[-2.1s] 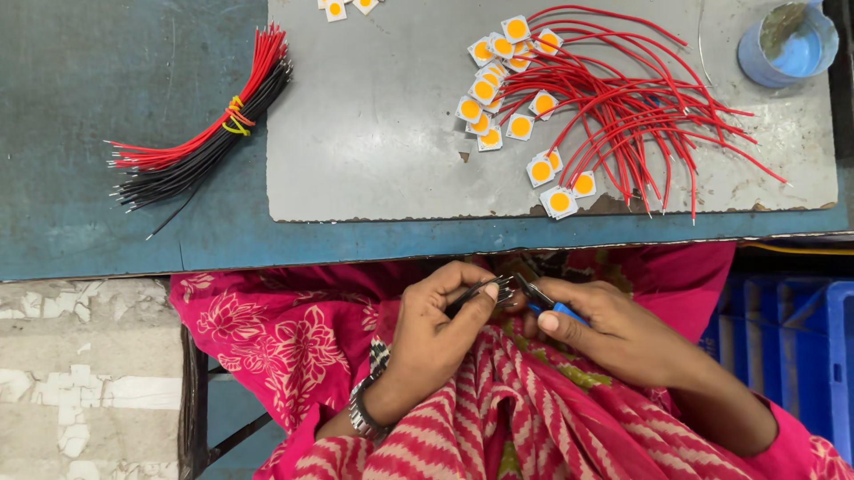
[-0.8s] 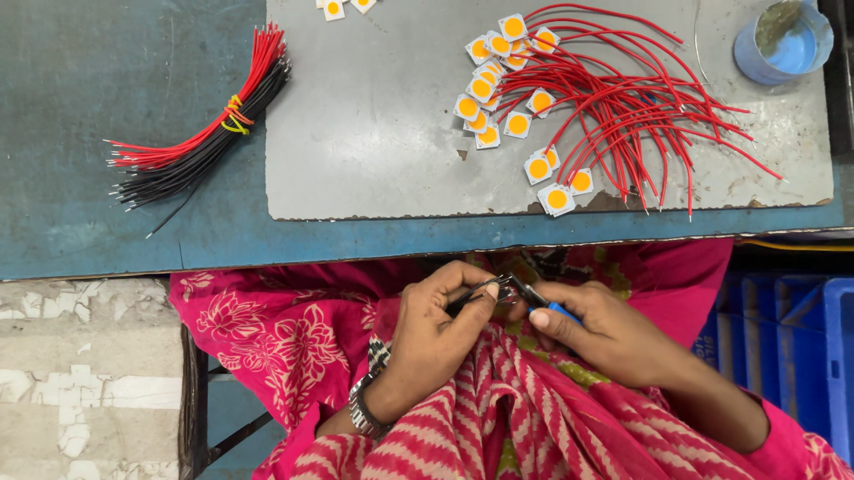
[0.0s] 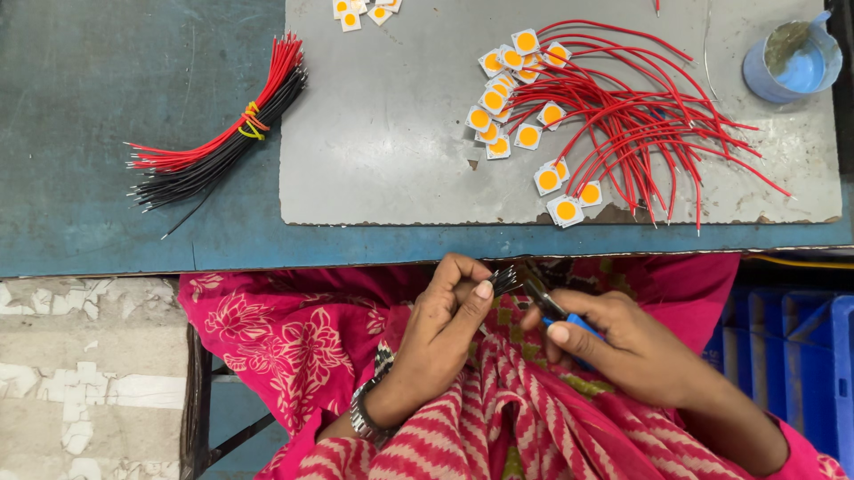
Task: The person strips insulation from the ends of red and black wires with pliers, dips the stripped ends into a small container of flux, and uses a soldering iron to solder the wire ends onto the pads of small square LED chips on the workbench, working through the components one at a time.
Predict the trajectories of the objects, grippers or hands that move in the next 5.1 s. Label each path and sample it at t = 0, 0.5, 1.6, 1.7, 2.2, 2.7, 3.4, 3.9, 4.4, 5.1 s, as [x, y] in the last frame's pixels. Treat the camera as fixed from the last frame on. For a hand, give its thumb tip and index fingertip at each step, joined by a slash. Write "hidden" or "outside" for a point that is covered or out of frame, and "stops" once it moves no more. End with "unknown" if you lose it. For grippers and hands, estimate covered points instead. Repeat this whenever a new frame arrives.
blue-handled cutting pliers: [558, 315] [531, 304] [533, 277] [534, 277] [533, 276] [534, 274] [537, 279] [606, 230] outside outside
small bunch of black wires: [488, 285] [457, 275] [451, 266] [451, 265] [450, 260] [450, 259] [449, 262] [422, 242] [378, 221] [31, 308]
left hand: [486, 285]/[486, 286] [465, 269]/[467, 267] [472, 259]/[480, 255] [473, 260]/[478, 258] [472, 253]/[482, 252] [474, 253]/[482, 252] [471, 254]/[477, 255] [418, 238]/[432, 248] [366, 222]/[391, 241] outside
right hand: [550, 330]/[531, 327] [518, 318]/[497, 311] [512, 291]/[493, 279] [516, 292]/[499, 282] [516, 288]/[513, 283] [517, 286]/[512, 281] [519, 292]/[499, 291] [600, 254]/[554, 243] outside outside

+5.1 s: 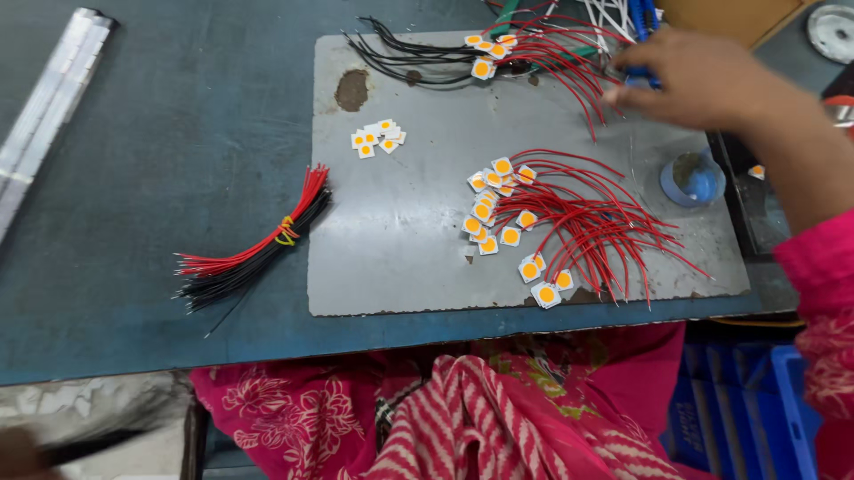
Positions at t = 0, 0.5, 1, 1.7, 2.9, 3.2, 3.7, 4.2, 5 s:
blue-handled cutting pliers: [635, 77] [627, 126] stops
small bunch of black wires: [100, 433] [331, 352] [431, 346] [523, 328] [497, 365] [507, 366] [496, 369] [515, 378] [511, 370]
small blue flux container: [693, 180] [693, 180] [693, 180] [693, 180] [693, 180] [693, 180] [693, 180] [693, 180] [660, 332]
left hand: outside [322, 365]/[316, 357] [424, 343]/[425, 328] [516, 359]/[525, 385] [532, 365]/[519, 370] [527, 366]/[517, 371] [499, 376]/[500, 374] [517, 385]/[515, 386] [505, 377]/[507, 381]
right hand: [613, 97]/[620, 62] [566, 196]/[551, 158] [450, 364]/[420, 345] [526, 341]/[514, 287] [533, 339]/[523, 324] [531, 352]/[525, 337] [685, 222]/[776, 157] [664, 211]/[759, 138] [623, 353]/[744, 313]

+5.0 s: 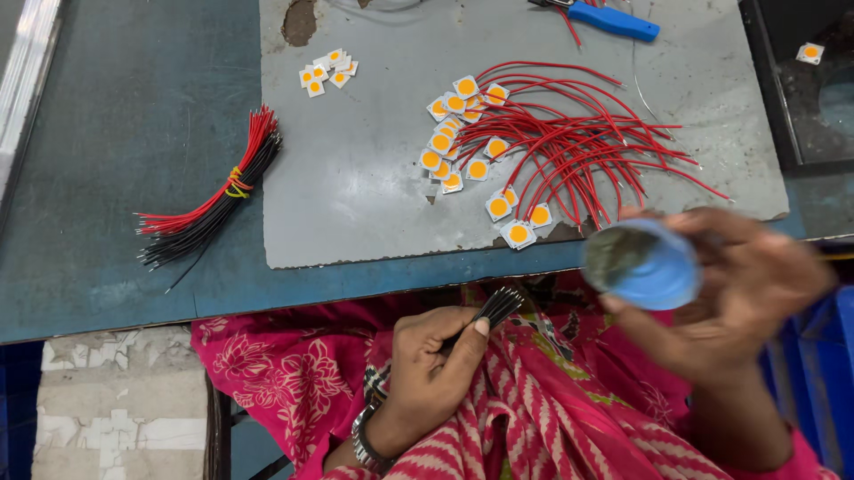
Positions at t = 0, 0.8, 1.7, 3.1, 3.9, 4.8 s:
small bunch of black wires: [488, 315] [499, 335] [498, 336] [476, 338] [474, 336] [468, 329]
small blue flux container: [642, 264] [541, 304] [550, 299] [532, 321] [541, 304] [539, 303]
left hand: [481, 322]/[485, 327] [481, 334]/[481, 364] [479, 332]/[469, 360] [477, 335]/[451, 357] [473, 333]/[458, 355] [476, 328]/[464, 340]
right hand: [619, 293]/[761, 236] [532, 326]/[618, 298] [541, 322]/[615, 301] [526, 355]/[594, 336] [527, 327]/[609, 314] [527, 328]/[618, 312]

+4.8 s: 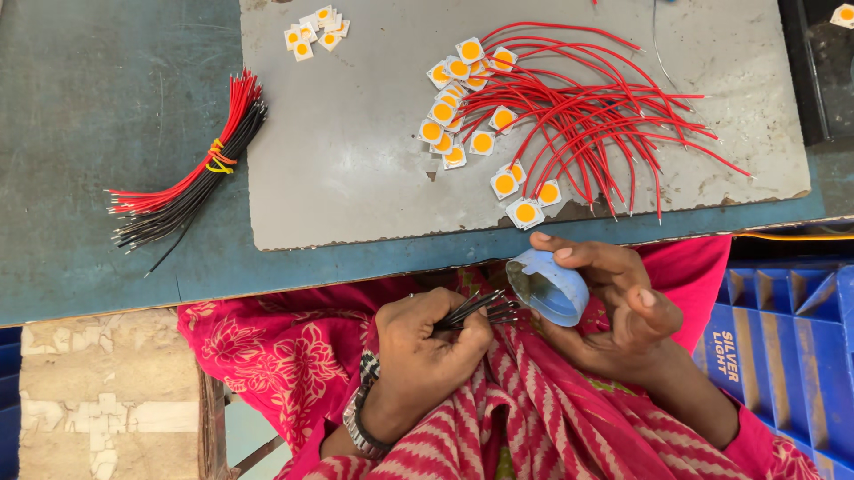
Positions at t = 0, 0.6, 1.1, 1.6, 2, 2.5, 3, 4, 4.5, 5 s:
small bunch of black wires: [470, 311] [471, 314] [467, 303] [467, 306] [467, 309] [464, 305] [463, 297] stops
small blue flux container: [548, 285] [539, 298] [557, 279] [545, 289] [537, 303] [556, 285] [548, 279] [543, 282] stops
left hand: [478, 310]/[465, 322] [484, 314]/[463, 327] [477, 302]/[457, 322] [473, 308]/[451, 326] [474, 313]/[456, 327] [477, 302]/[453, 325] [482, 298]/[453, 322] [483, 292]/[456, 314] [482, 297]/[468, 308] [477, 296]/[468, 301]
right hand: [530, 310]/[631, 294] [521, 323]/[614, 309] [540, 300]/[644, 284] [527, 310]/[631, 296] [518, 329]/[610, 311] [534, 305]/[646, 291] [530, 300]/[635, 277] [526, 305]/[630, 283] [521, 313]/[624, 303] [528, 309]/[627, 295]

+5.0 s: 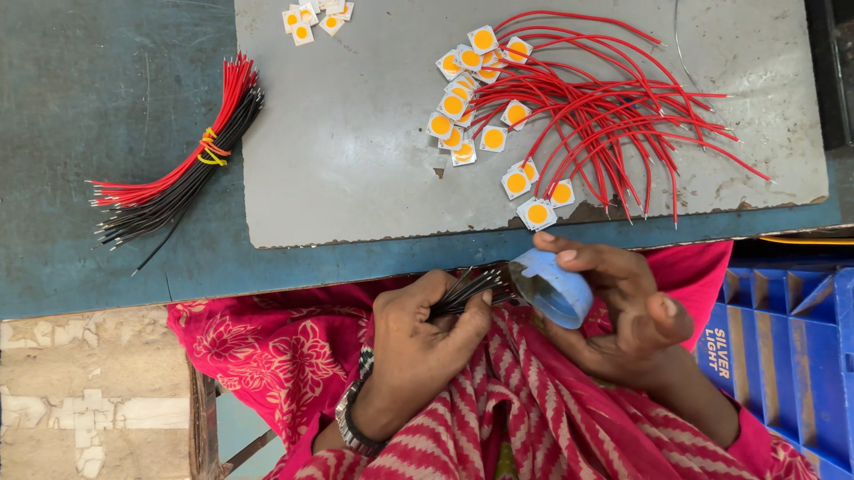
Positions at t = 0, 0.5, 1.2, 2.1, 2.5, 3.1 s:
small blue flux container: [551, 288] [567, 277] [542, 284] [535, 289] [556, 278] [543, 282]
right hand: [533, 309]/[646, 301] [545, 299]/[671, 290] [527, 309]/[647, 278] [521, 315]/[634, 282] [541, 306]/[669, 271] [537, 306]/[654, 275]

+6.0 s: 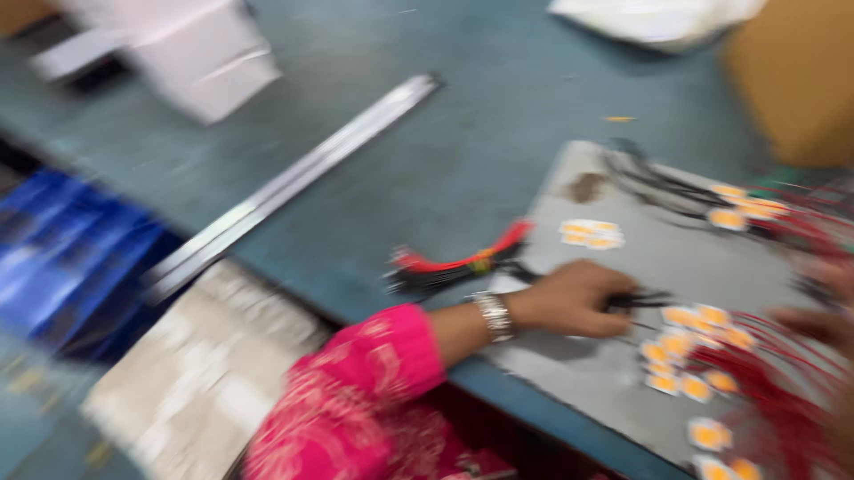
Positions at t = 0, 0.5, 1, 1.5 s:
small bunch of black wires: [617, 301] [572, 304] [506, 282] [548, 293]
yellow soldering iron: hidden [762, 347] [704, 315] [714, 331]
left hand: [621, 328]/[616, 313] [585, 322]/[580, 317] [518, 301]/[517, 295] [553, 312]/[551, 302]
right hand: [831, 319]/[839, 291] [736, 324]/[722, 300] [670, 323]/[682, 286] [673, 348]/[679, 290]

